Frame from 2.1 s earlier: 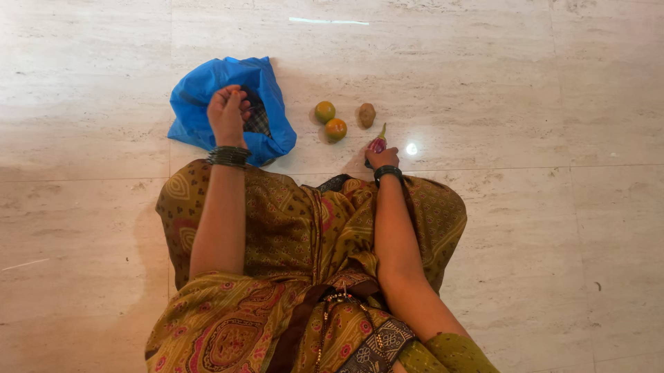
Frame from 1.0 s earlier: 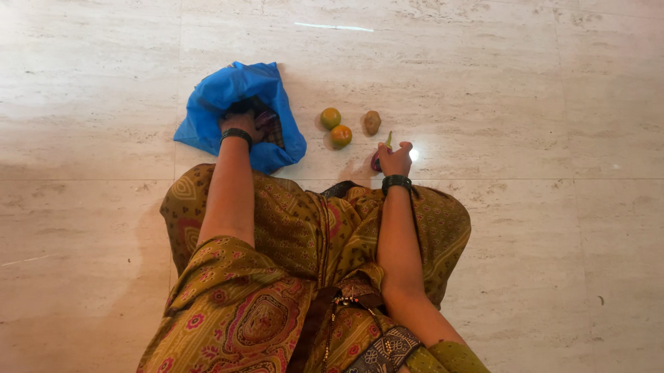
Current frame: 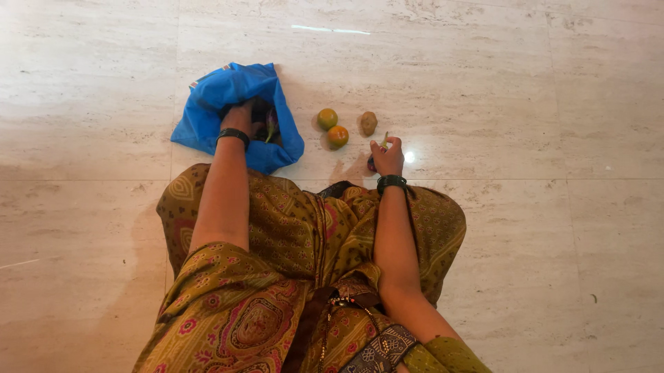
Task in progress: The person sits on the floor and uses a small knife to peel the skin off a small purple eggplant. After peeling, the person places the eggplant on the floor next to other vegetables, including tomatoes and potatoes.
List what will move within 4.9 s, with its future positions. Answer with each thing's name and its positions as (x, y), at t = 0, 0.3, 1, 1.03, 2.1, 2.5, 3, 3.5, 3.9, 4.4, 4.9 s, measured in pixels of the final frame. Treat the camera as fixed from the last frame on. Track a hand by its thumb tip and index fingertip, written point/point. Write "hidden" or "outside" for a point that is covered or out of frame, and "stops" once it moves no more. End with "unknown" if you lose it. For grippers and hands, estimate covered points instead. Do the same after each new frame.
purple striped eggplant with long stem: (271, 122) (280, 115) (238, 92) (239, 97) (317, 156) (312, 146) (317, 157) (317, 151) (314, 156) (322, 160) (310, 145)
small dark blue cloth: hidden hidden (365, 142) (364, 143) (338, 147) (308, 167) (336, 153) (323, 156) (322, 158) (334, 149) (306, 167)
left hand: (259, 127)/(255, 103) (281, 128)/(275, 98) (251, 93)/(243, 101) (251, 96)/(239, 102) (306, 138)/(322, 136) (297, 131)/(313, 130) (310, 138)/(323, 134) (305, 132)/(324, 128) (291, 128)/(320, 132) (302, 130)/(329, 129) (276, 122)/(314, 124)
right hand: (372, 142)/(387, 140) (372, 137)/(384, 139) (366, 136)/(368, 134) (366, 135)/(367, 134) (334, 155)/(331, 139) (310, 175)/(300, 162) (329, 160)/(326, 142) (329, 162)/(319, 150) (324, 162)/(317, 150) (337, 154)/(330, 142) (309, 174)/(303, 165)

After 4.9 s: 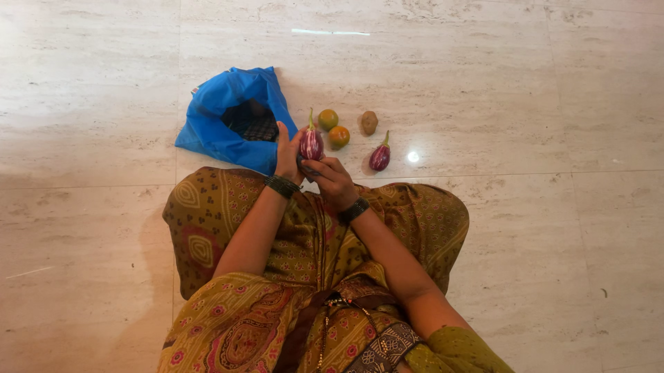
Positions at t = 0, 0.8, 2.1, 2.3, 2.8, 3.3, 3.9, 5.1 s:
small dark blue cloth: (307, 167) (326, 155) (315, 162) (327, 153) (320, 157) (329, 155) (313, 163) (325, 156)
left hand: (277, 124)/(315, 125) (287, 128)/(321, 127) (293, 129)/(315, 134) (309, 132)/(325, 139) (304, 136)/(316, 136) (307, 130)/(324, 131) (292, 130)/(311, 133) (303, 132)/(322, 137)
right hand: (311, 173)/(304, 165) (330, 159)/(320, 150) (316, 170)/(306, 163) (327, 161)/(321, 150) (317, 167)/(312, 152) (327, 159)/(320, 150) (314, 171)/(302, 161) (324, 161)/(317, 150)

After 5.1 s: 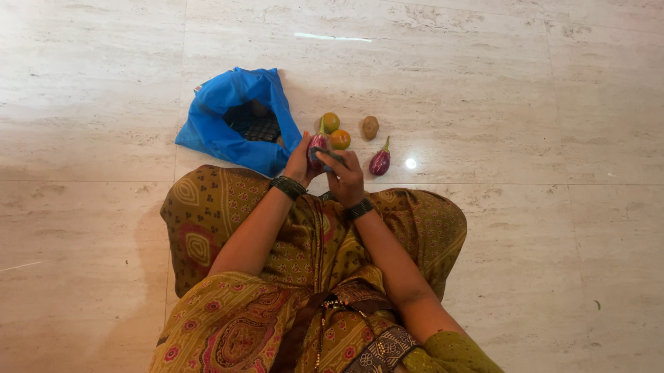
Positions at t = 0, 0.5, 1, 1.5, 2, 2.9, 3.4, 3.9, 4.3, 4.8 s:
purple striped eggplant with long stem: (319, 149) (316, 151) (325, 161) (312, 149) (324, 162) (327, 160) (318, 147) (332, 159) (317, 146) (324, 149)
small dark blue cloth: (327, 159) (324, 157) (342, 151) (313, 167) (339, 150) (342, 150) (321, 158) (349, 149) (322, 163) (326, 158)
left hand: (305, 134)/(324, 140) (309, 136)/(321, 142) (324, 140)/(332, 142) (299, 134)/(318, 139) (320, 141)/(330, 147) (320, 139)/(331, 139) (307, 135)/(319, 132) (325, 141)/(338, 135) (304, 132)/(319, 130) (311, 136)/(326, 134)
right hand: (326, 164)/(319, 153) (325, 167)/(317, 154) (339, 152)/(337, 141) (314, 174)/(306, 165) (340, 154)/(336, 142) (342, 152)/(337, 141) (324, 166)/(317, 157) (347, 150)/(348, 136) (320, 168)/(314, 159) (326, 165)/(323, 154)

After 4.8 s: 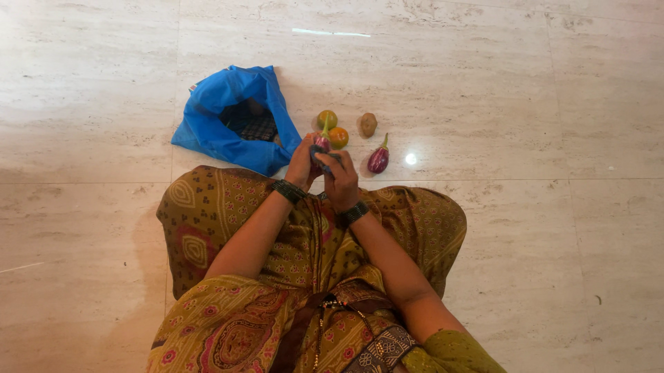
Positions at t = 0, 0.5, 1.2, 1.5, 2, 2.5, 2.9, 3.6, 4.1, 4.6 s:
small dark blue cloth: (324, 157) (342, 150) (332, 156) (342, 154) (322, 160) (339, 156) (323, 160) (318, 164) (336, 153) (340, 154)
left hand: (308, 135)/(324, 132) (321, 137)/(334, 139) (313, 138)/(326, 141) (322, 141)/(332, 141) (302, 137)/(315, 141) (314, 143)/(323, 143) (307, 138)/(319, 137) (307, 135)/(317, 128) (318, 141)/(330, 136) (321, 145)/(332, 138)
right hand: (324, 164)/(320, 153) (340, 152)/(338, 142) (332, 160)/(327, 149) (338, 150)/(336, 140) (323, 168)/(315, 156) (334, 153)/(331, 143) (325, 166)/(318, 155) (318, 173)/(308, 162) (333, 158)/(329, 145) (337, 160)/(331, 145)

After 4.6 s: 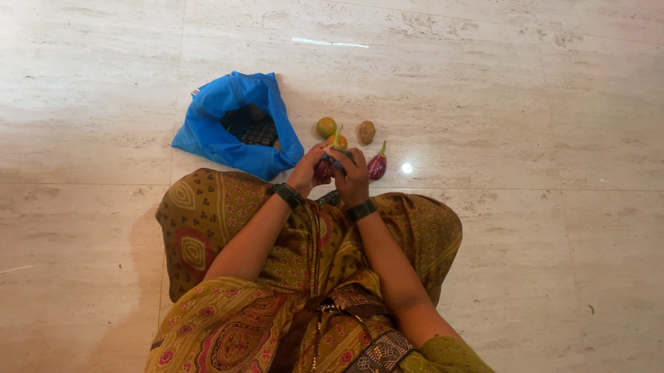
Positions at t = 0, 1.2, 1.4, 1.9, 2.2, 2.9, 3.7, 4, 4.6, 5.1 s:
purple striped eggplant with long stem: (327, 165) (328, 163) (322, 152) (327, 164) (322, 158) (330, 162) (323, 161) (317, 150) (322, 155) (325, 160)
small dark blue cloth: (339, 159) (345, 156) (320, 163) (343, 157) (327, 158) (346, 157) (337, 157) (314, 166) (325, 159) (338, 157)
left hand: (321, 150)/(331, 144) (312, 143)/(334, 143) (288, 133)/(324, 136) (309, 140)/(334, 142) (298, 136)/(327, 139) (325, 151)/(335, 139) (298, 137)/(329, 138) (290, 135)/(319, 130) (298, 136)/(327, 134) (306, 139)/(332, 136)
right hand: (337, 165)/(331, 149) (341, 155)/(343, 145) (318, 174)/(313, 161) (342, 157)/(341, 146) (328, 168)/(323, 154) (343, 155)/(343, 144) (331, 162)/(329, 150) (318, 174)/(309, 165) (325, 170)/(318, 157) (335, 159)/(333, 147)

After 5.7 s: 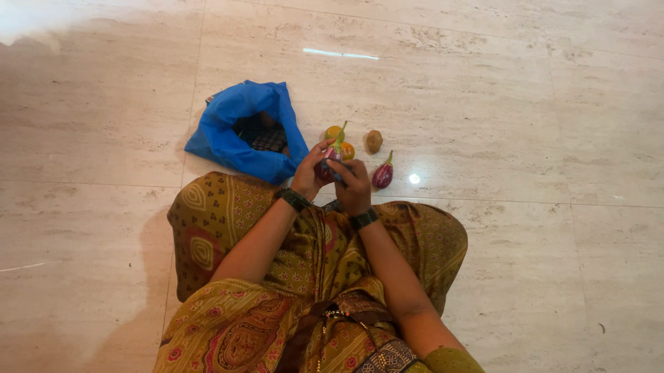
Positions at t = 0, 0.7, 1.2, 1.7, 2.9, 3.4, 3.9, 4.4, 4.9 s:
small dark blue cloth: (335, 167) (323, 171) (329, 168) (353, 160) (330, 167) (339, 167) (319, 173) (335, 172) (353, 164)
left hand: (322, 150)/(333, 141) (322, 150)/(331, 140) (322, 150)/(331, 140) (324, 151)/(340, 146) (308, 142)/(335, 145) (309, 142)/(340, 145) (293, 138)/(323, 140) (321, 146)/(333, 141) (330, 155)/(339, 147)
right hand: (336, 175)/(331, 161) (330, 178)/(324, 167) (331, 179)/(325, 163) (349, 157)/(350, 148) (332, 177)/(326, 163) (337, 170)/(333, 159) (321, 183)/(313, 174) (333, 172)/(330, 163) (350, 159)/(351, 151)

